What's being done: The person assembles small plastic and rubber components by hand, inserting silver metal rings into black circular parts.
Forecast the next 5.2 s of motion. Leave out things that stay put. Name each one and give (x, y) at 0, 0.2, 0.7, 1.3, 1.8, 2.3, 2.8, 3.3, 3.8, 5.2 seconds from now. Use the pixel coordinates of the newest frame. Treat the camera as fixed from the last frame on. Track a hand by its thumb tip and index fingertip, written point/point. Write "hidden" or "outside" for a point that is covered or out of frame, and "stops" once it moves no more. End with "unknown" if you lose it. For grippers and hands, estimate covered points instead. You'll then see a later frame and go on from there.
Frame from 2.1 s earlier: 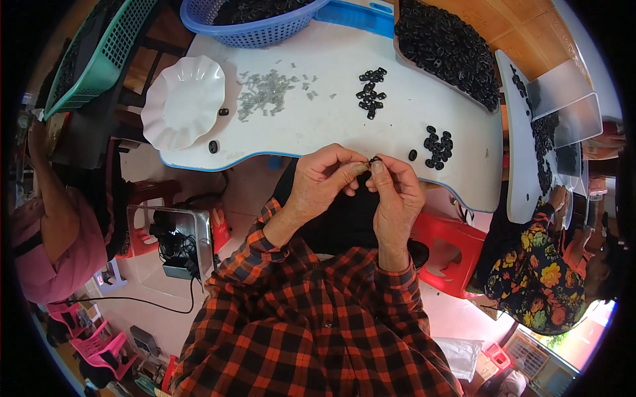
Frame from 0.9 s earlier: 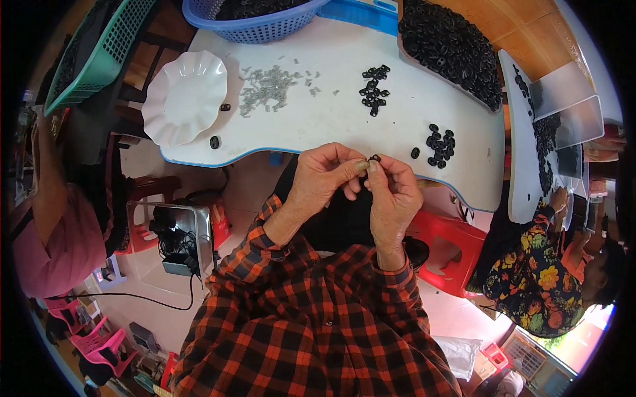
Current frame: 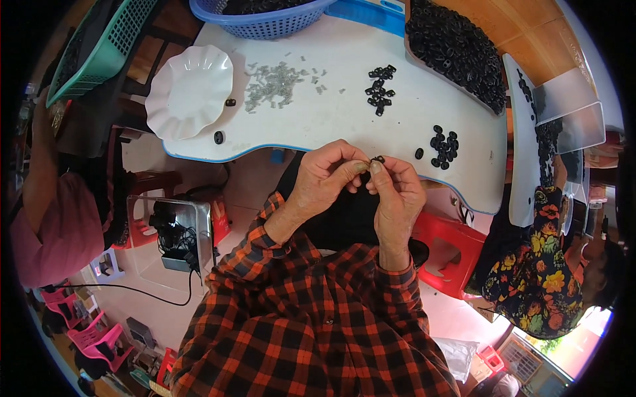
small black plastic part: (379, 160) (375, 162) (378, 166) (381, 158) (374, 150) (372, 159) (374, 159) (376, 159) (373, 159) (364, 161)
left hand: (361, 164)/(366, 164) (360, 163)/(363, 164) (362, 164)/(365, 167) (363, 168)/(362, 168) (353, 161)/(355, 163) (350, 163)/(355, 162) (356, 167)/(359, 165) (359, 169)/(364, 164) (352, 160)/(362, 158) (350, 158)/(361, 160)

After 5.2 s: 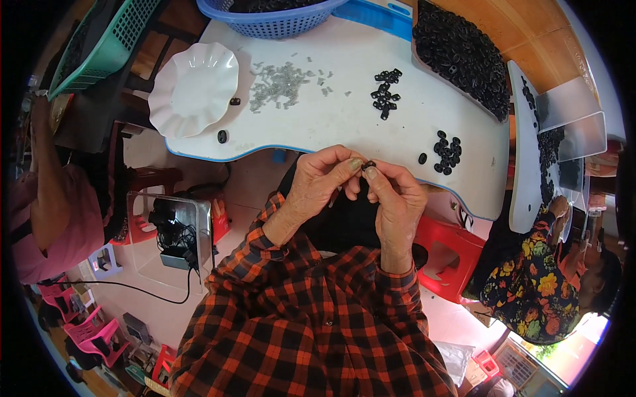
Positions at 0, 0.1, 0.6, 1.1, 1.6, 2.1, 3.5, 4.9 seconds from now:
small black plastic part: (369, 165) (369, 165) (366, 167) (365, 169) (367, 168) (369, 169) (409, 188) (429, 197)
small silver metal ring: hidden hidden hidden (369, 162) (369, 162) (370, 163) (404, 187) (424, 196)
left hand: (354, 161)/(365, 163) (354, 161)/(366, 163) (354, 164)/(362, 166) (355, 168)/(362, 171) (354, 165)/(359, 167) (358, 165)/(363, 168) (345, 160)/(348, 159) (416, 182)/(419, 164)
right hand: (374, 172)/(374, 164) (373, 172)/(373, 165) (371, 175)/(372, 169) (368, 177)/(371, 171) (371, 176)/(372, 170) (376, 176)/(374, 170) (408, 191)/(417, 186) (429, 202)/(433, 194)

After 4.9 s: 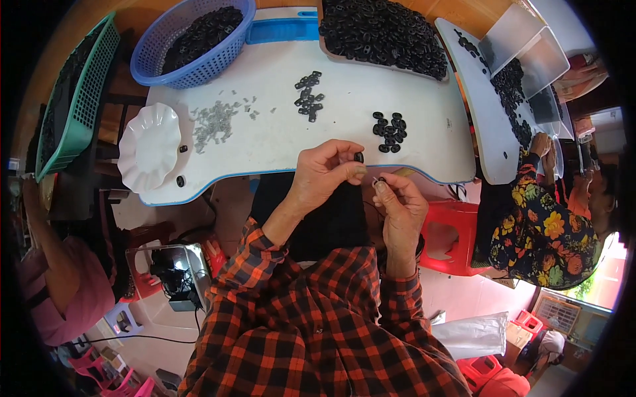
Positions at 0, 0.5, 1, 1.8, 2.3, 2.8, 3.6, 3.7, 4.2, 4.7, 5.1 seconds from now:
small black plastic part: (381, 180) (368, 183) (365, 179) (359, 175) (356, 175) (354, 175) (349, 176) (350, 176) (348, 179) (345, 180) (341, 182)
black oval plastic cap: (359, 158) (346, 172) (340, 172) (333, 170) (327, 173) (332, 168) (334, 174) (335, 174) (334, 176) (333, 181) (330, 184)
small silver metal ring: (375, 181) (362, 183) (359, 179) (353, 175) (350, 176) (348, 176) hidden hidden hidden hidden hidden
left hand: (361, 169)/(360, 151) (341, 176)/(351, 158) (339, 180)/(348, 157) (330, 173)/(340, 159) (335, 181)/(341, 158) (334, 180)/(337, 158) (336, 185)/(340, 160) (337, 186)/(340, 161) (336, 187)/(340, 164) (337, 193)/(342, 168) (331, 194)/(335, 170)
right hand: (381, 184)/(384, 176) (368, 189)/(371, 179) (364, 186)/(367, 176) (359, 184)/(360, 173) (357, 182)/(359, 172) (354, 182)/(356, 173) (352, 183)/(351, 173) (352, 183)/(352, 173) (350, 184)/(350, 175) (348, 186)/(348, 176) (344, 186)/(344, 179)

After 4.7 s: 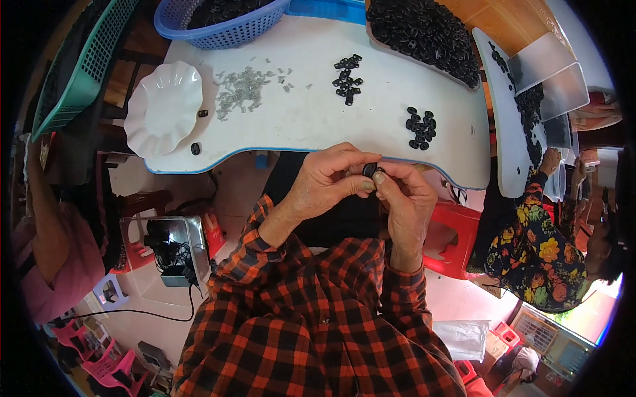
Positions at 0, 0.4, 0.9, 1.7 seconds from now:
small black plastic part: (378, 171) (374, 172) (370, 174) (365, 167)
black oval plastic cap: (369, 170) (366, 172) (358, 165) (353, 161)
left hand: (370, 183)/(379, 158) (364, 183)/(372, 159) (353, 169)/(358, 157) (349, 172)/(357, 149)
right hand: (381, 177)/(381, 167) (377, 177)/(377, 169) (377, 178)/(377, 169) (369, 172)/(369, 162)

